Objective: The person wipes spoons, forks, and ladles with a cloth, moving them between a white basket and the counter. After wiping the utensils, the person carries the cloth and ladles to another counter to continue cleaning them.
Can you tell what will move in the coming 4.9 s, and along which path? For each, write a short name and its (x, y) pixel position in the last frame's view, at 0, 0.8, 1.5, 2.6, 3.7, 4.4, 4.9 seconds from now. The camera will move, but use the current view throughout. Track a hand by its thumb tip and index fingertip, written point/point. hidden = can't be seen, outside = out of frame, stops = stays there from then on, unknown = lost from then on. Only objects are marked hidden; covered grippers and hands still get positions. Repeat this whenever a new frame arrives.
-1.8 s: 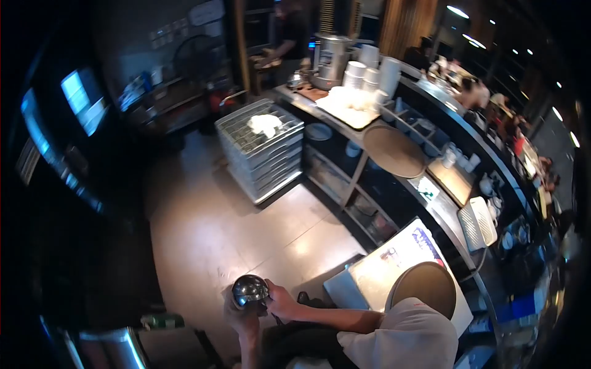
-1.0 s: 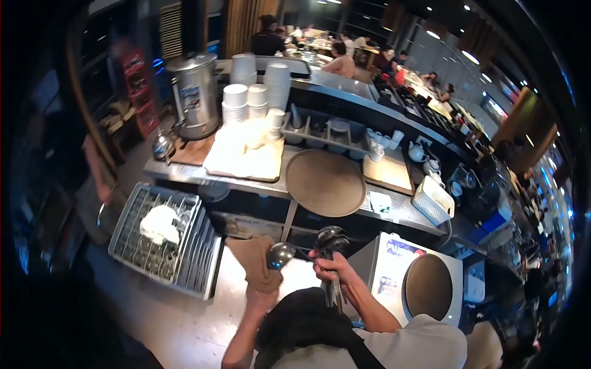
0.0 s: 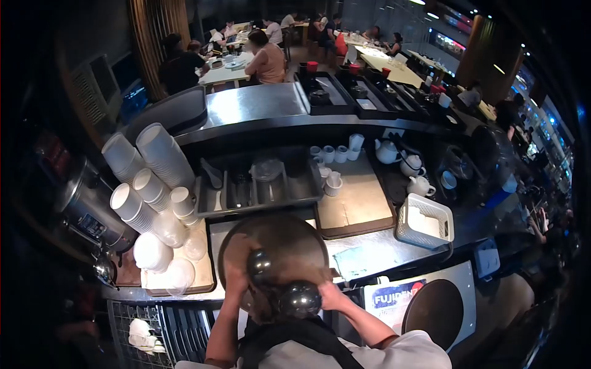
brown cloth: (242, 263) (225, 264) (230, 254) (232, 262) (235, 270) stops
bunch of steel ladles: (300, 301) (259, 292) (278, 287) (269, 260) (261, 273) (294, 275) (275, 265)
steel ladle: (261, 265) (247, 261) (259, 266) (257, 227) (235, 187) stops
steel ladle: hidden hidden hidden hidden (232, 231) (236, 248) (244, 255)
left hand: (249, 253)/(251, 250) (226, 241)/(233, 238) (239, 259)/(237, 244) (228, 250)/(238, 243) (222, 236)/(219, 223) (224, 244)/(224, 232) (230, 256)/(234, 246)
right hand: (301, 296)/(298, 284) (261, 291)/(257, 280) (270, 294)/(266, 285) (256, 259)/(253, 262) (265, 279)/(266, 284) (294, 270)/(279, 272) (267, 258)/(255, 259)

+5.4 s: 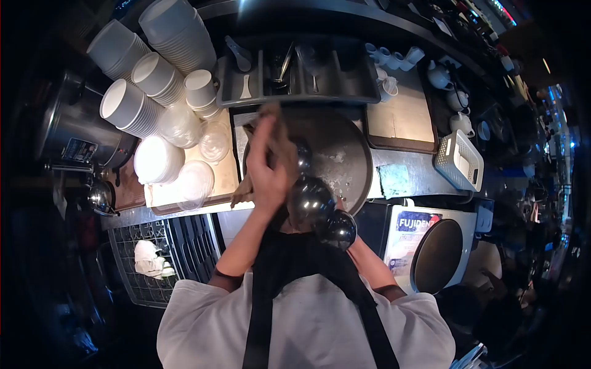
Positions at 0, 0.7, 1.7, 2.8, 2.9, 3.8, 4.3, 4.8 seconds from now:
brown cloth: (282, 161) (251, 192) (269, 196) (266, 205) (252, 201) (268, 208) (240, 202) (272, 215)
bunch of steel ladles: (323, 214) (335, 184) (316, 175) (322, 215) (314, 230) (342, 146) (326, 152) (304, 161)
steel ladle: (301, 159) (281, 164) (260, 78) stops
steel ladle: hidden hidden (264, 149) (279, 183) (271, 192) (309, 110) (318, 56) (298, 62)
left hand: (285, 149)/(278, 121) (215, 158)/(228, 159) (251, 154)/(242, 134) (259, 162)/(276, 154) (257, 163)/(268, 153) (239, 162)/(249, 165) (213, 196)/(228, 186) (261, 177)/(264, 173)
right hand: (307, 214)/(303, 204) (322, 177)/(309, 172) (302, 168)/(282, 163) (309, 214)/(293, 199) (310, 228)/(290, 209) (331, 143)/(330, 140) (319, 65)/(317, 62) (278, 215)/(282, 208)

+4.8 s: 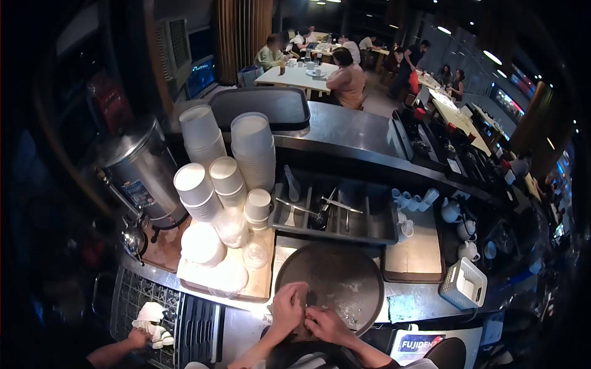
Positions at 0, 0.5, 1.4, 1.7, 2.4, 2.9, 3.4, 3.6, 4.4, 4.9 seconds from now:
brown cloth: (301, 318) (294, 304) (301, 308) (300, 309) (304, 300) (297, 302) (329, 277) (318, 263) (277, 324) (210, 363)
bunch of steel ladles: (333, 285) (316, 288) (333, 274) (336, 279) (330, 276) (336, 277) (331, 287) (329, 292) hidden hidden
left hand: (300, 290)/(302, 288) (283, 271)/(291, 266) (316, 273)/(323, 257) (310, 273)/(316, 259) (322, 261)/(306, 247) (301, 265)/(304, 253) (317, 269)/(315, 250) (316, 270)/(315, 259) (263, 329)/(257, 315) outside
right hand: (306, 319)/(310, 315) (329, 298)/(330, 294) (341, 293)/(341, 296) (342, 294)/(337, 297) (325, 292)/(322, 296) (332, 293)/(324, 295) (342, 293)/(341, 280) (347, 294)/(346, 284) (281, 314)/(275, 299) outside

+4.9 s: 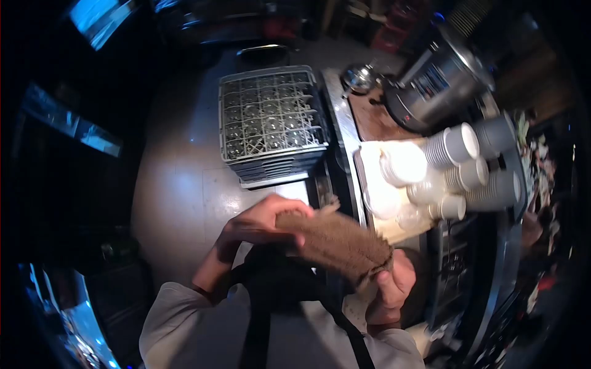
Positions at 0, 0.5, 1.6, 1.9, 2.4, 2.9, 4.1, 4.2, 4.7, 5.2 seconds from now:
brown cloth: (337, 242) (218, 92) (243, 67) (243, 67) hidden hidden hidden hidden hidden hidden
left hand: (302, 235)/(303, 215) (147, 130)/(144, 126) (177, 157)/(178, 157) (179, 173)/(178, 174) (186, 273)/(186, 272) (143, 310)/(143, 311) (151, 365)/(153, 367) outside outside outside
right hand: (370, 266)/(366, 252) (197, 43)/(203, 37) (213, 121)/(216, 107) (177, 167)/(175, 162) (164, 238)/(159, 233) (160, 274)/(161, 271) (156, 362)/(159, 359) outside outside outside

